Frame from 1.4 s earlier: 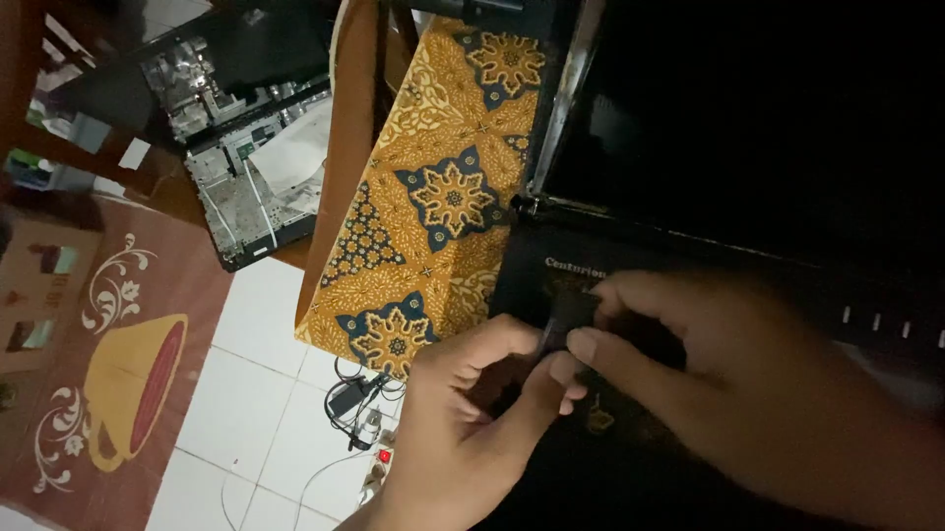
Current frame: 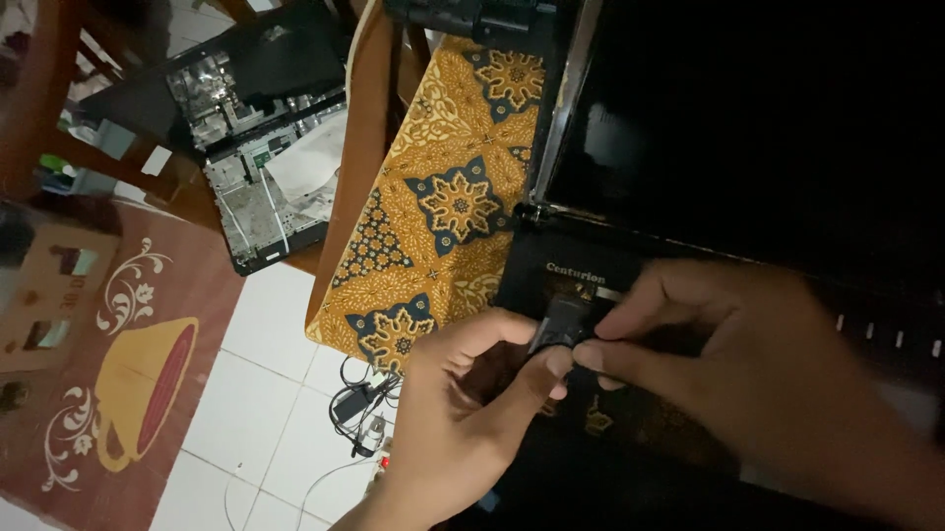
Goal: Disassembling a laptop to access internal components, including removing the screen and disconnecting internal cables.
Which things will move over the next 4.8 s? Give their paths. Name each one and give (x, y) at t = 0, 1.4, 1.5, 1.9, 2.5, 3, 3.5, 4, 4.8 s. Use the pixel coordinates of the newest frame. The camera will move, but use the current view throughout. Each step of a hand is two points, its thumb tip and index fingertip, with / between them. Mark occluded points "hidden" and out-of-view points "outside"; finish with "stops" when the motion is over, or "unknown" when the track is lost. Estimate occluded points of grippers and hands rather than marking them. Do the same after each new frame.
black plastic screen bezel: (558, 330) (565, 369) (565, 372) (562, 369) (582, 376) (573, 375) (566, 386) (615, 441) (786, 434)
left hand: (566, 349)/(566, 372) (548, 401)/(545, 418) (562, 405)/(549, 413) (573, 399)/(548, 427) (595, 409)/(555, 445) (583, 403)/(543, 440) (586, 405)/(530, 445) (580, 404)/(554, 458) (586, 371)/(583, 395)
right hand: (586, 363)/(604, 350) (590, 400)/(606, 399) (592, 396)/(608, 396) (583, 404)/(605, 396) (595, 401)/(628, 388) (607, 424)/(623, 384) (597, 433)/(654, 408) outside/(659, 423) outside

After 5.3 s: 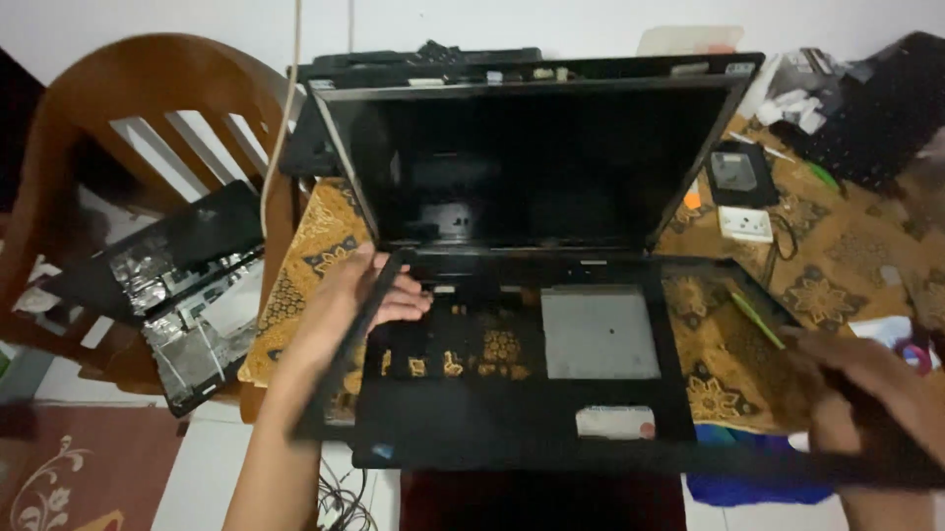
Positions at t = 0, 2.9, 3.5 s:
black plastic screen bezel: (591, 454) (541, 77) (552, 80)
left hand: (370, 245)/(404, 275) (311, 82)/(295, 134) (395, 69)/(395, 37)
right hand: (799, 362)/(791, 346) (741, 77)/(728, 75) (692, 102)/(693, 74)

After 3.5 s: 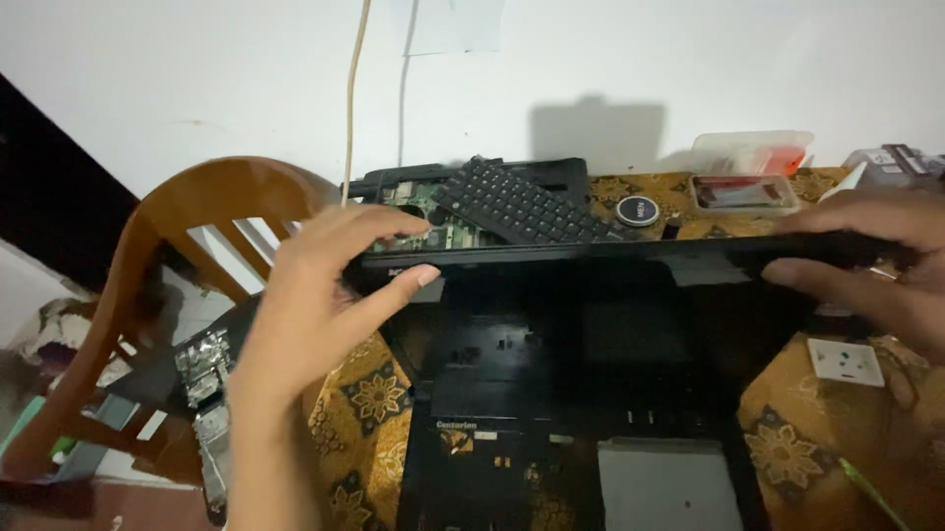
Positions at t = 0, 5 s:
black plastic screen bezel: (605, 257) (591, 226)
left hand: (431, 273)/(433, 230) (431, 374)/(432, 365)
right hand: (774, 265)/(771, 233) (765, 393)/(774, 377)

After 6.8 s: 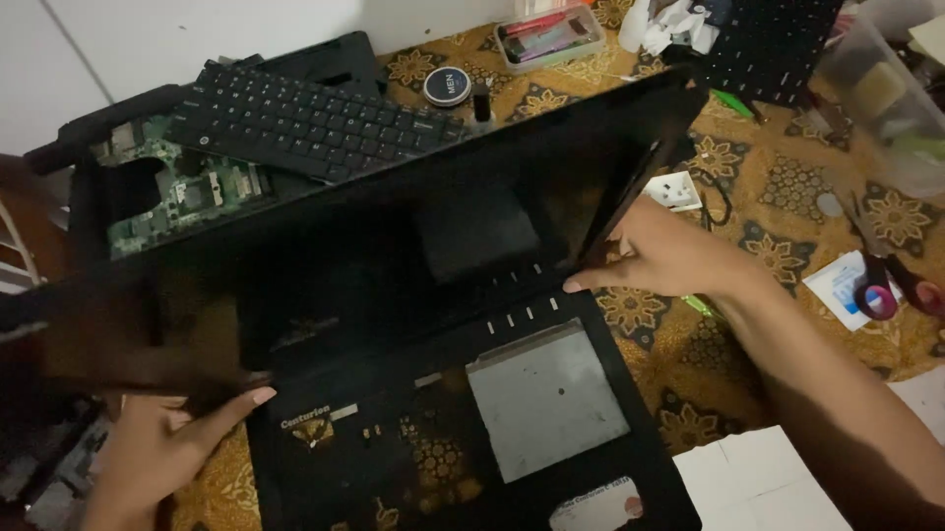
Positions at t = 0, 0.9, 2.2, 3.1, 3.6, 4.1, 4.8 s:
black plastic screen bezel: (369, 186) (332, 175) (276, 226) (238, 255) (266, 243) (224, 227) (295, 197)
black Centurion laptop without keyboard: (421, 336) (428, 337) (412, 387) (443, 369) (480, 343) (465, 344) (517, 305)
left hand: (264, 395)/(204, 429) (262, 393)/(198, 420) outside (564, 153)/(514, 151) (599, 125)/(580, 80) (616, 132)/(537, 161) (665, 118)/(612, 75)
right hand: (571, 294)/(563, 273) (592, 235)/(586, 231) (762, 48)/(654, 118) (656, 122)/(668, 172) (649, 128)/(649, 167) (594, 215)/(640, 227) (619, 245)/(610, 249)

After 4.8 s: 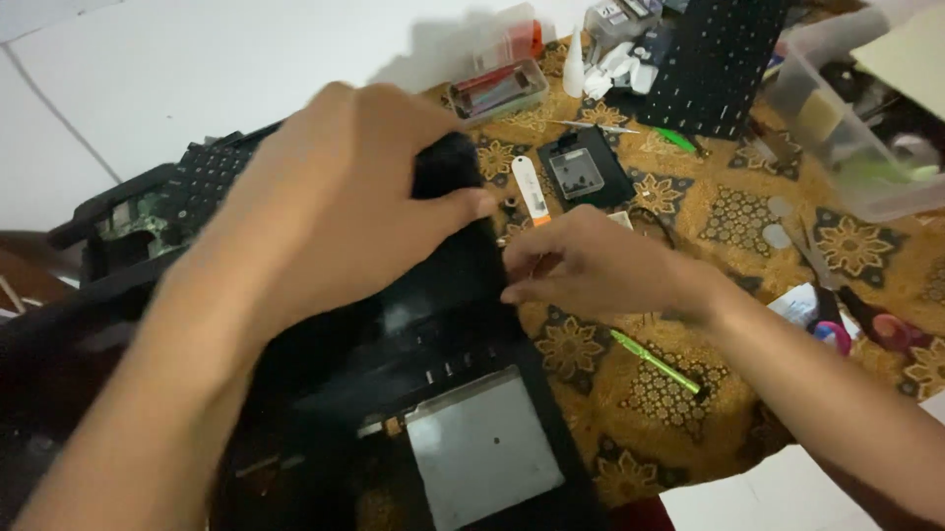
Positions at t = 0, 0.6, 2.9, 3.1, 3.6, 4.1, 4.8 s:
black plastic screen bezel: (140, 295) (387, 190) (246, 217) (236, 222) (236, 237) (269, 240) (300, 238)
black Centurion laptop without keyboard: (384, 369) (440, 321) (361, 397) (347, 403) (318, 422) (324, 422) (327, 422)
left hand: (491, 194)/(443, 158) (473, 219)/(438, 251) (143, 485)/(147, 470) (155, 478)/(157, 464) (149, 482)/(161, 469) (154, 471)/(153, 476) (188, 470)/(199, 446)
right hand: (508, 300)/(502, 303) (520, 307)/(515, 292) (509, 324)/(518, 277) (494, 332)/(502, 311) (466, 352)/(512, 334) (450, 361)/(484, 355) (448, 359)/(469, 347)

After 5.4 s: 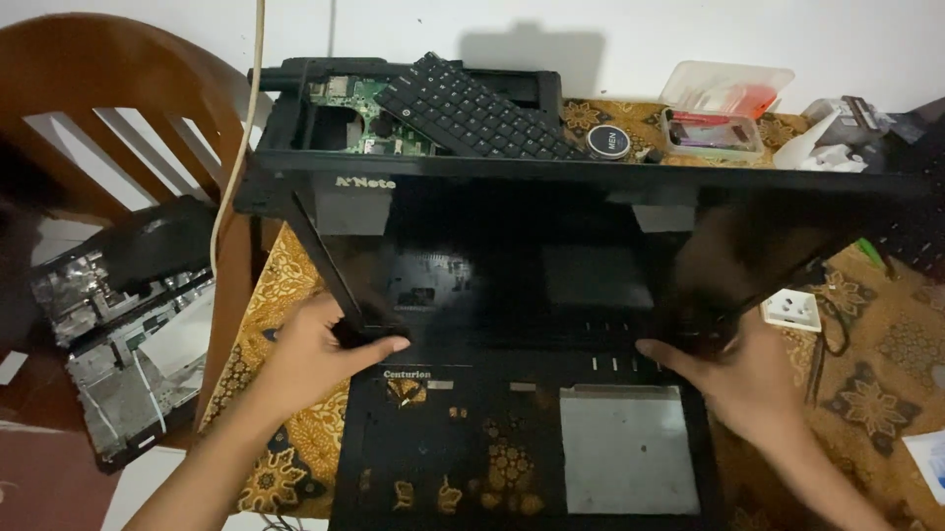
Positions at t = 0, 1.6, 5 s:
black plastic screen bezel: (591, 180) (499, 152) (533, 330)
left hand: (401, 346)/(401, 318) (362, 332)/(364, 323) (360, 311)/(367, 317)

